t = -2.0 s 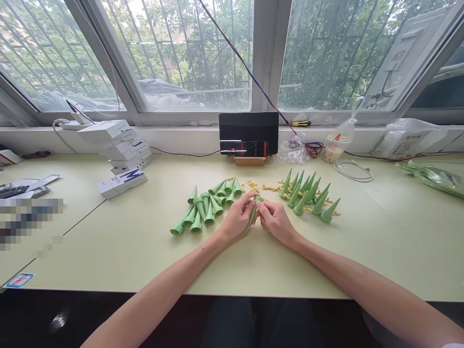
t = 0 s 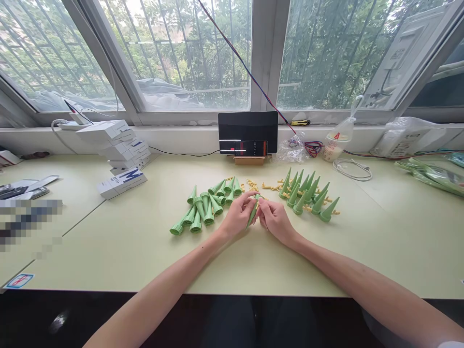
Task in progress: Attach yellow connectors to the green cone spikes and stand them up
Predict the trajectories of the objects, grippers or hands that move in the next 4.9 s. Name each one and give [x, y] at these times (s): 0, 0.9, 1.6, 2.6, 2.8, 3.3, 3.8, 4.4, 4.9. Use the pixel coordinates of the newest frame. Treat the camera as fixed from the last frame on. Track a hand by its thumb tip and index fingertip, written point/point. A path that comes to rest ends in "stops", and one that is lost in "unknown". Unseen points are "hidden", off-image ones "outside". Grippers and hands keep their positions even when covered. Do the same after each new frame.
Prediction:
small yellow connector: [257, 206] hidden [244, 220] hidden hidden hidden hidden [254, 205] [255, 200]
left hand: [258, 199]/[262, 195] [249, 198]/[249, 195] [246, 195]/[244, 195] [242, 219]/[236, 221] [242, 223]/[235, 225] [239, 225]/[234, 225] [239, 218]/[234, 221] [253, 207]/[250, 214] [252, 203]/[251, 209]
right hand: [259, 199]/[260, 219] [262, 200]/[264, 209] [263, 201]/[265, 209] [262, 201]/[265, 209] [262, 201]/[265, 209] [262, 201]/[264, 209] [262, 201]/[264, 210] [262, 198]/[261, 202] [259, 200]/[255, 200]

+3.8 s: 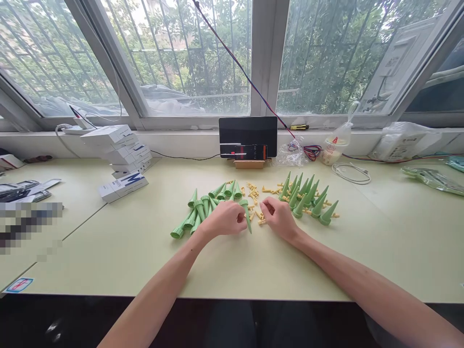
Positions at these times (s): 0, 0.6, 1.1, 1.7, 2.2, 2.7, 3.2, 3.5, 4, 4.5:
small yellow connector: hidden [255, 208] [256, 203] [256, 203] [256, 202] [255, 202] [260, 200] stops
left hand: [240, 221]/[234, 224] [253, 211]/[251, 217] [252, 206]/[252, 213] [251, 205]/[253, 211] [251, 205]/[252, 211] [250, 204]/[252, 209] [244, 197]/[245, 202] [245, 200]/[246, 200] [248, 204]/[246, 201] [247, 203]/[245, 204]
right hand: [262, 204]/[265, 213] [263, 201]/[261, 206] stops

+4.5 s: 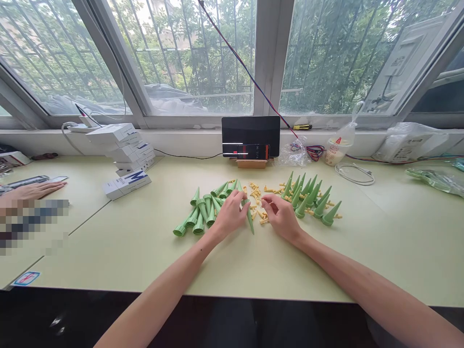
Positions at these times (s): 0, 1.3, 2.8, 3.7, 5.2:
left hand: [249, 202]/[248, 203] [251, 198]/[249, 198] [254, 199]/[252, 200] [254, 200]/[253, 200] [258, 208]/[257, 196]

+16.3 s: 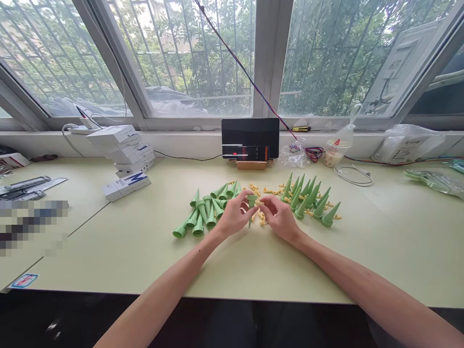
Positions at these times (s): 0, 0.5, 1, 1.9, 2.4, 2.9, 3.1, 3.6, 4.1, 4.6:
right hand: [261, 205]/[260, 204] [261, 204]/[259, 206] [261, 205]/[261, 204] [261, 203]/[262, 209] [263, 201]/[264, 213] [260, 204]/[260, 206] [261, 204]/[260, 207] [261, 203]/[262, 211] [263, 202]/[266, 215] [263, 201]/[268, 216]

